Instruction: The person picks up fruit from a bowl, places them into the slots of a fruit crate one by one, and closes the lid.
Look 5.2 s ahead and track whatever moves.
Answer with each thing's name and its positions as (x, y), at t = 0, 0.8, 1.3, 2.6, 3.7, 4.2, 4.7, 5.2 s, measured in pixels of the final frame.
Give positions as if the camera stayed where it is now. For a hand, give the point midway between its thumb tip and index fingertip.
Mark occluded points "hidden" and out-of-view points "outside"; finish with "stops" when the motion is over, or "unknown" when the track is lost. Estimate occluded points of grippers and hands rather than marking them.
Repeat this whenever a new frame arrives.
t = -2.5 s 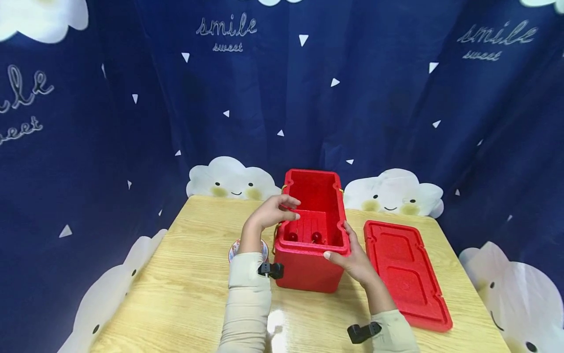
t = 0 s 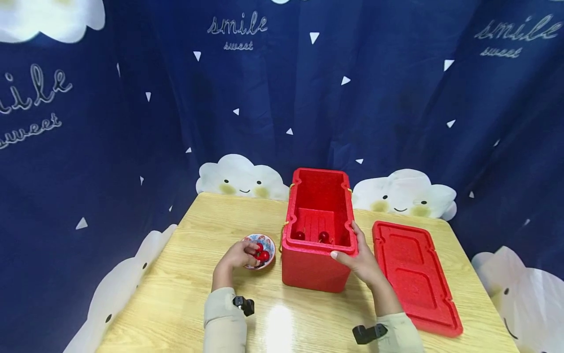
dark red cherry: hidden hidden hidden (257, 251) (268, 224) (278, 206) (286, 196) (300, 197)
left hand: (260, 256) (264, 261) (263, 261) (267, 257) (271, 223) (280, 206) (289, 197) (304, 197)

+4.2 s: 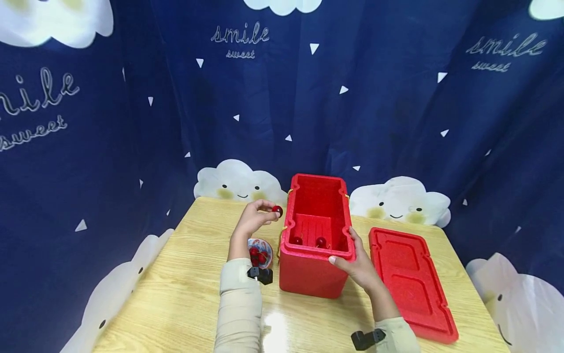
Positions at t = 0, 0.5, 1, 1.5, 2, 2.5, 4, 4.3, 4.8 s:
dark red cherry: (277, 211) (286, 201) (299, 202) (311, 209) (317, 217) (321, 225) hidden hidden hidden
left hand: (279, 211) (288, 202) (302, 202) (314, 209) (321, 217) (324, 223) (291, 227) (281, 237) (269, 247)

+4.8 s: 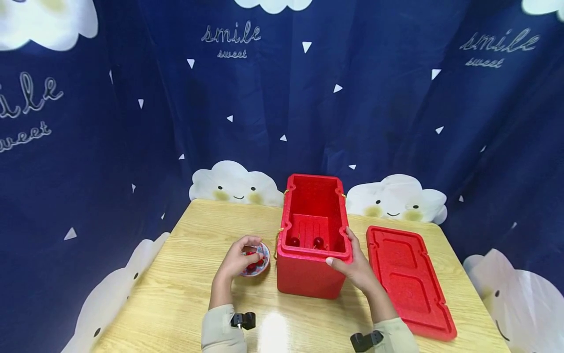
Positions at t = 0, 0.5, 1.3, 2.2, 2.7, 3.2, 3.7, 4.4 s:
left hand: (264, 249) (257, 255) (261, 258) (263, 258) (264, 258) (264, 260) (264, 260) (261, 251)

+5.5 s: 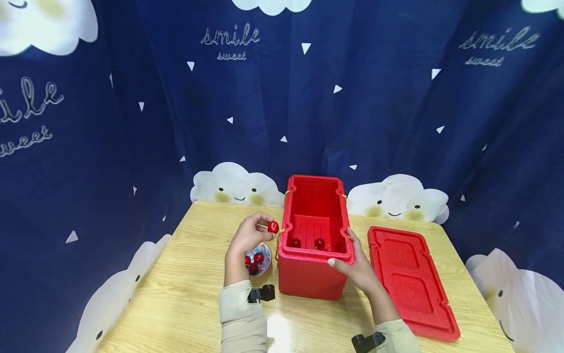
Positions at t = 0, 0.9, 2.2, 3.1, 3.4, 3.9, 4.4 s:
bright red cherry: (273, 227) (292, 213) (315, 222) hidden hidden hidden hidden
left hand: (276, 229) (295, 215) (317, 223) (314, 220) (309, 221) (292, 226) (275, 232)

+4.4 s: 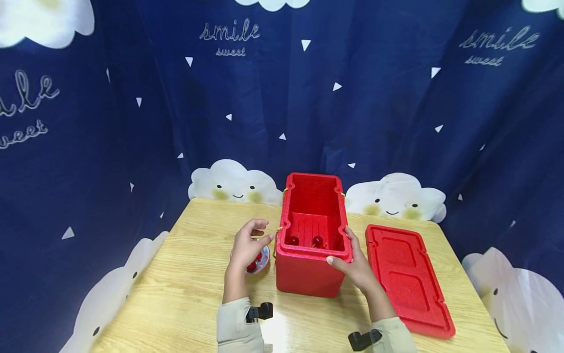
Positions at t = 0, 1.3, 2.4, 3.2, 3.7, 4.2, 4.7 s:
red cherry: (257, 256) (257, 256) (256, 251) (260, 254) (263, 252) (261, 248) (256, 237)
left hand: (273, 229) (261, 251) (265, 250) (266, 252) (266, 250) (266, 247) (261, 236)

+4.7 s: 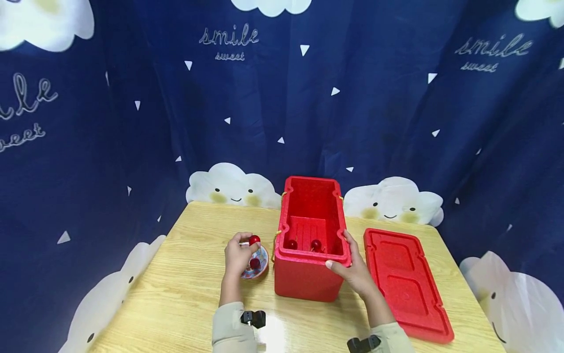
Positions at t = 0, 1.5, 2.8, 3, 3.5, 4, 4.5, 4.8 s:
red cherry: (255, 240) (292, 211) (316, 224) (316, 225) (315, 228) hidden hidden hidden
left hand: (259, 239) (299, 210) (319, 223) (319, 225) (320, 227) (322, 221) (318, 220) (312, 221)

